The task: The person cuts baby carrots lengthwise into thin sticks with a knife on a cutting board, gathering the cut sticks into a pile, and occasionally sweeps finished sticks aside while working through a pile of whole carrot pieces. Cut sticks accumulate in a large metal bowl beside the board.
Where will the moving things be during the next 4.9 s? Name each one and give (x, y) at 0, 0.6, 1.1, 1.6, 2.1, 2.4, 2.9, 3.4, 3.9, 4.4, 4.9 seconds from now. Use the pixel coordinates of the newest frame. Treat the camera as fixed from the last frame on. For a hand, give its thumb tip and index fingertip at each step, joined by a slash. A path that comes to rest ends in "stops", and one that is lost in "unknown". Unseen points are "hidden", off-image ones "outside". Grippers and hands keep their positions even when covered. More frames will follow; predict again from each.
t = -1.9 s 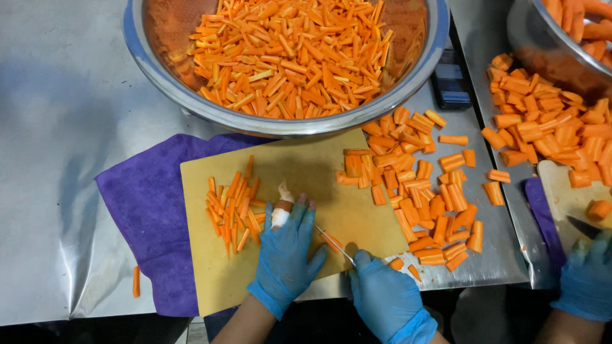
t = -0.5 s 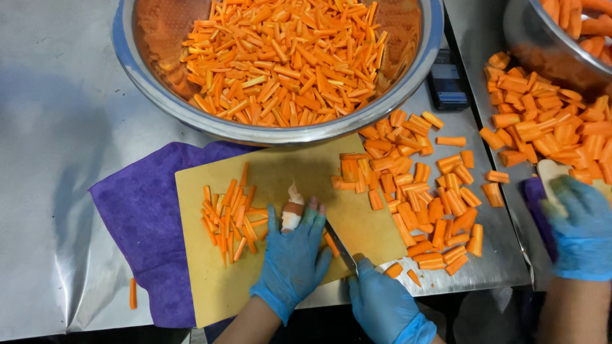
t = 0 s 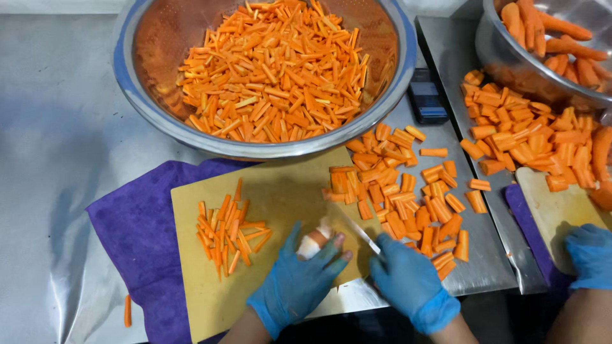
kitchen knife: (365, 238) (347, 226) (353, 255) (344, 273) (345, 273) (342, 277) (348, 272) (328, 189) (313, 221) (316, 164) (343, 246)
short carrot piece: hidden (342, 241) (331, 263) (330, 263) (329, 264) (328, 263) (339, 258) hidden hidden hidden hidden
flat carrot slab: hidden hidden hidden hidden hidden hidden hidden hidden (316, 211) (313, 204) (324, 225)
carrot piece: hidden hidden hidden hidden hidden hidden hidden hidden (323, 232) (331, 278) (331, 278)
left hand: (325, 274)/(340, 248) (313, 256)/(317, 255) (321, 273)/(305, 220) (325, 266)/(318, 222) (323, 269)/(312, 222) (321, 272)/(309, 224) (331, 280)/(330, 237) (300, 258)/(307, 253) (276, 246)/(274, 234) (272, 247)/(269, 234) (316, 236)/(315, 216)
right hand: (369, 257)/(376, 243) (344, 248)/(359, 247) (355, 281)/(363, 269) (358, 300)/(357, 276) (356, 294)/(360, 284) (353, 296)/(358, 287) (354, 288)/(357, 269) (340, 198)/(332, 171) (326, 225)/(317, 203) (338, 171)/(327, 160) (351, 254)/(344, 238)

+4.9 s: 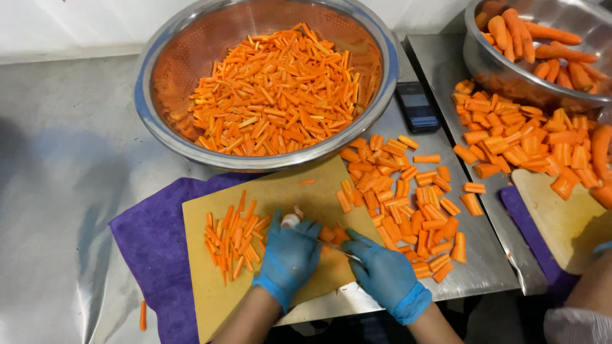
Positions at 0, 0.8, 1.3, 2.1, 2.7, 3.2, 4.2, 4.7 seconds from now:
kitchen knife: (344, 253) (370, 266) (352, 256) (345, 265) (347, 265) (348, 276) (344, 274) (341, 277)
flat carrot slab: (327, 234) (333, 246) (341, 267) (334, 264) (339, 267) stops
wide carrot slab: (340, 235) (369, 230) stops
left hand: (318, 243)/(316, 224) (320, 249)/(316, 247) (326, 272)/(325, 264) (328, 270)/(321, 251) (334, 270)/(325, 236) (333, 271)/(325, 225) (330, 271)/(317, 225) (328, 271)/(314, 226)
right hand: (352, 260)/(346, 245) (379, 290)/(382, 272) (354, 285)/(362, 271) (350, 294)/(356, 277) (350, 295)/(360, 279) (358, 301)/(364, 287) (360, 303)/(362, 289) (356, 304)/(359, 295)

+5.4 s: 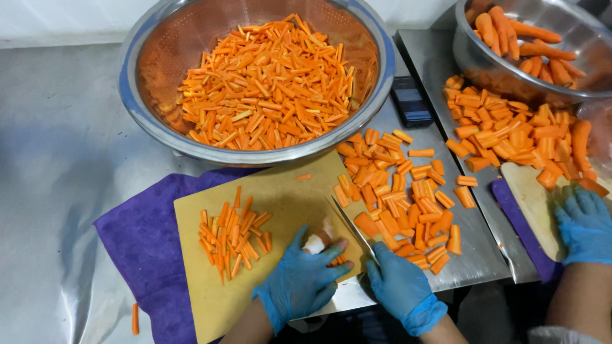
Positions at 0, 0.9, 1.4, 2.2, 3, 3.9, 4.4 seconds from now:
kitchen knife: (363, 242) (351, 257) (341, 268) (340, 268) (337, 277) (343, 272) (333, 230)
flat carrot slab: hidden (261, 221) (261, 221) (261, 221) (261, 221) (261, 221) (284, 234)
left hand: (331, 283)/(345, 264) (326, 288)/(315, 261) (335, 283)/(320, 259) (335, 284)/(321, 261) (336, 285)/(317, 232) (331, 282)/(315, 234) (287, 235)/(285, 235)
right hand: (369, 262)/(376, 248) (358, 285)/(358, 262) (352, 298)/(357, 280) (350, 296)/(354, 282) (348, 296)/(352, 286) (351, 283)/(355, 268) (338, 251)/(347, 239)

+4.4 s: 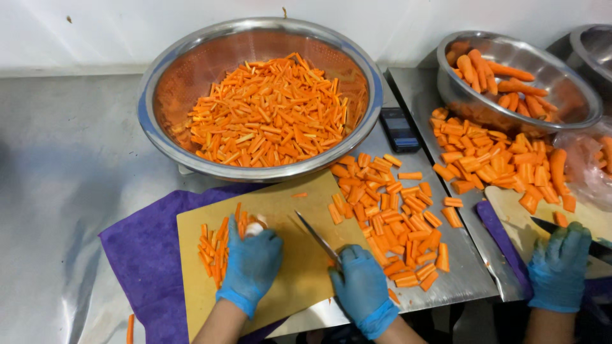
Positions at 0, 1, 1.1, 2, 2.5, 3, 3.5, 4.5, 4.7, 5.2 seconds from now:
kitchen knife: (328, 248) (340, 294) (341, 289) (341, 302) (335, 305) (337, 301) (341, 309) (362, 228) (320, 276) (337, 283)
flat carrot slab: (280, 249) (325, 276) (327, 276) (323, 278) (322, 279) (322, 277) (323, 277) hidden hidden hidden
left hand: (283, 253)/(281, 253) (327, 292)/(319, 248) (327, 290)/(317, 244) (323, 294)/(307, 248) (320, 297)/(302, 252) (318, 294)/(297, 248) (320, 298)/(303, 250) (292, 278)/(297, 274) (279, 274)/(277, 261) (320, 285)/(294, 241)
right hand: (332, 269)/(341, 257) (351, 318)/(352, 304) (349, 313)/(352, 298) (353, 328)/(357, 313) (416, 239)/(412, 231) (402, 236)/(398, 213) (366, 330)/(363, 315) (362, 250)/(375, 241) (326, 293)/(337, 271) (349, 308)/(351, 290)

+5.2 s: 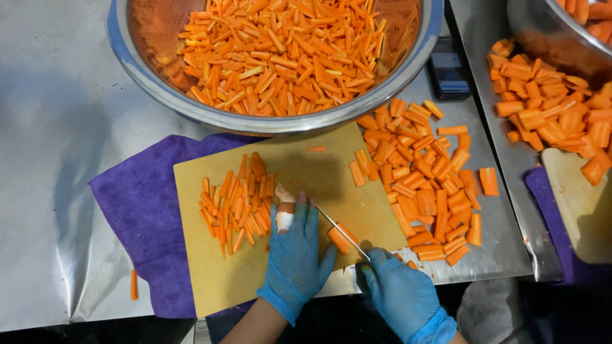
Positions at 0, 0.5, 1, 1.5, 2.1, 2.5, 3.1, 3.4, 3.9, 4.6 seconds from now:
kitchen knife: (354, 245) (357, 246) (357, 244) (353, 248) (348, 238) (342, 256) (337, 262) (340, 260) (425, 180) (356, 241)
thick carrot piece: (341, 238) (343, 240) (344, 241) (344, 241) (335, 246) (329, 250) (327, 254) (326, 254) hidden hidden
left hand: (335, 248)/(309, 200) (334, 247)/(326, 206) (335, 250)/(324, 203) (335, 253)/(324, 205) (328, 246)/(318, 197) (323, 250)/(308, 199) (323, 259)/(312, 208) (323, 261)/(313, 212) (295, 219)/(300, 215) (327, 241)/(311, 207)
right hand: (364, 271)/(368, 253) (373, 271)/(378, 266) (359, 269)/(370, 253) (361, 270)/(370, 262) (337, 272)/(364, 252) (339, 284)/(354, 264) (331, 297)/(352, 272) (338, 291)/(352, 267) (416, 207)/(435, 196) (361, 262)/(366, 241)

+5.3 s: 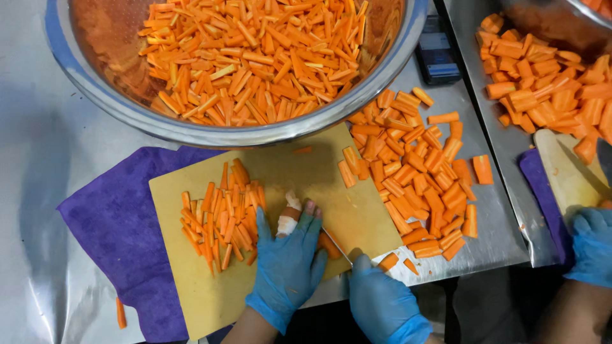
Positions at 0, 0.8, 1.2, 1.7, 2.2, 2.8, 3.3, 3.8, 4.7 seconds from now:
kitchen knife: (343, 254) (338, 254) (337, 246) (332, 248) (404, 181) (347, 211) (355, 225) (355, 244) (347, 239)
carrot piece: hidden hidden hidden hidden hidden (336, 224) (338, 232) (333, 240) (327, 240)
left hand: (322, 251)/(316, 210) (318, 253)/(309, 209) (319, 253)/(304, 208) (317, 256)/(304, 209) (326, 266)/(330, 254) (329, 258)/(326, 237) (327, 261)/(326, 225) (328, 262)/(318, 214) (323, 257)/(314, 211)
right hand: (359, 274)/(361, 268) (352, 281)/(354, 267) (349, 270)/(356, 260) (347, 274)/(349, 265) (398, 214)/(416, 204) (350, 237)/(364, 229) (369, 249)/(376, 231) (366, 263)/(372, 250) (364, 268)/(372, 255)

